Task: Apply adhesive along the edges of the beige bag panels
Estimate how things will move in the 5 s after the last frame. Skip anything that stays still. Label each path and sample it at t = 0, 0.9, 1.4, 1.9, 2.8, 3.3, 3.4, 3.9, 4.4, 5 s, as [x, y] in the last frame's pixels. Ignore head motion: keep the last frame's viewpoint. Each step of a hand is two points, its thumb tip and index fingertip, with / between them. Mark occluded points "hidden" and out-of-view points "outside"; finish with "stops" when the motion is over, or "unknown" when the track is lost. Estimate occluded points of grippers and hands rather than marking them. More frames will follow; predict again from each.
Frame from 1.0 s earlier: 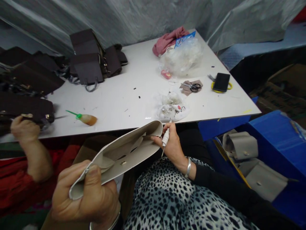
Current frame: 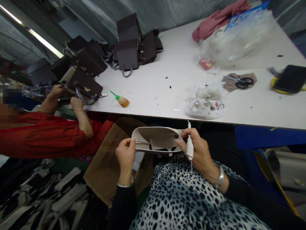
beige leather bag shell: [157, 140] [160, 144] [161, 146] [159, 152] [141, 135] [185, 146] stops
white tape-wrapped pointed tool: [190, 146] [190, 144] [196, 130] [181, 130] [228, 112] [227, 109] [227, 109] [229, 109] [223, 113] [219, 113]
left hand: [133, 139]/[133, 141] [141, 148]/[137, 155] [140, 158]/[135, 168] [162, 130]/[161, 118] [156, 102]/[153, 104] [200, 124]/[197, 127] [197, 123]/[195, 126] [197, 124]/[195, 126] [198, 126]/[197, 127] [199, 128]/[198, 129]
right hand: [177, 141]/[183, 139] [178, 140]/[181, 136] [181, 127]/[185, 125] [169, 125]/[173, 125] [212, 104]/[207, 104] [214, 105]/[212, 107] [213, 105]/[211, 107] [214, 105]/[212, 106] [211, 112]/[207, 119] [206, 113]/[205, 120]

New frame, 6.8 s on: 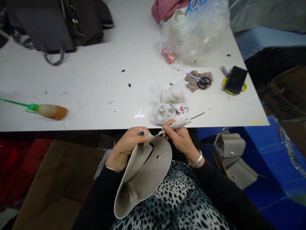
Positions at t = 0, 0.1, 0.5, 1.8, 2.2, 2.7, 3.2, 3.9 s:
beige leather bag shell: [143, 171] [143, 172] [143, 172] [146, 174] [149, 175] [145, 176] [145, 176] [145, 180]
white tape-wrapped pointed tool: [178, 125] [177, 124] [176, 123] [197, 171] [198, 172] [170, 162] [169, 161] [180, 161]
left hand: [153, 138]/[149, 138] [153, 138]/[149, 138] [152, 139]/[149, 139] [160, 146]/[155, 143] [169, 153]/[163, 148] [166, 154]/[160, 150] [165, 154]/[159, 150] [163, 152]/[158, 147]
right hand: [164, 126]/[163, 131] [163, 127]/[162, 132] [162, 126]/[161, 131] [181, 160]/[172, 149] [187, 157]/[186, 152] [155, 161]/[165, 153] [157, 159]/[164, 154] [162, 162]/[172, 154]

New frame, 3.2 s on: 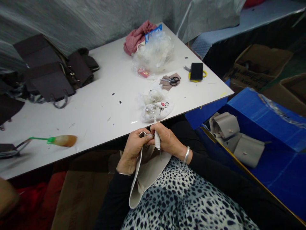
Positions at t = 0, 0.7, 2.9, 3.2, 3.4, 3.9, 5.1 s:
beige leather bag shell: [149, 166] [149, 167] outside [299, 140] [280, 137] [199, 107] [199, 107]
white tape-wrapped pointed tool: [157, 139] [164, 136] outside outside outside hidden [165, 107]
right hand: [147, 139]/[153, 136] [150, 139]/[158, 134] outside outside outside unknown

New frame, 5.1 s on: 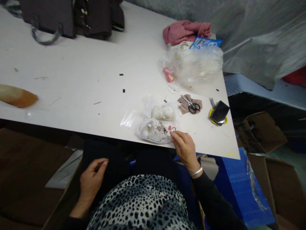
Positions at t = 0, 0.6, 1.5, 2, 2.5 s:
white tape-wrapped pointed tool: [171, 135] [167, 134] [135, 143] hidden hidden
left hand: [107, 162]/[107, 161] [107, 161]/[107, 160] [137, 141]/[139, 141] unknown
right hand: [173, 139]/[170, 133] [170, 137]/[170, 133] [167, 137]/[166, 135] [193, 107]/[191, 102] [196, 107]/[195, 102]

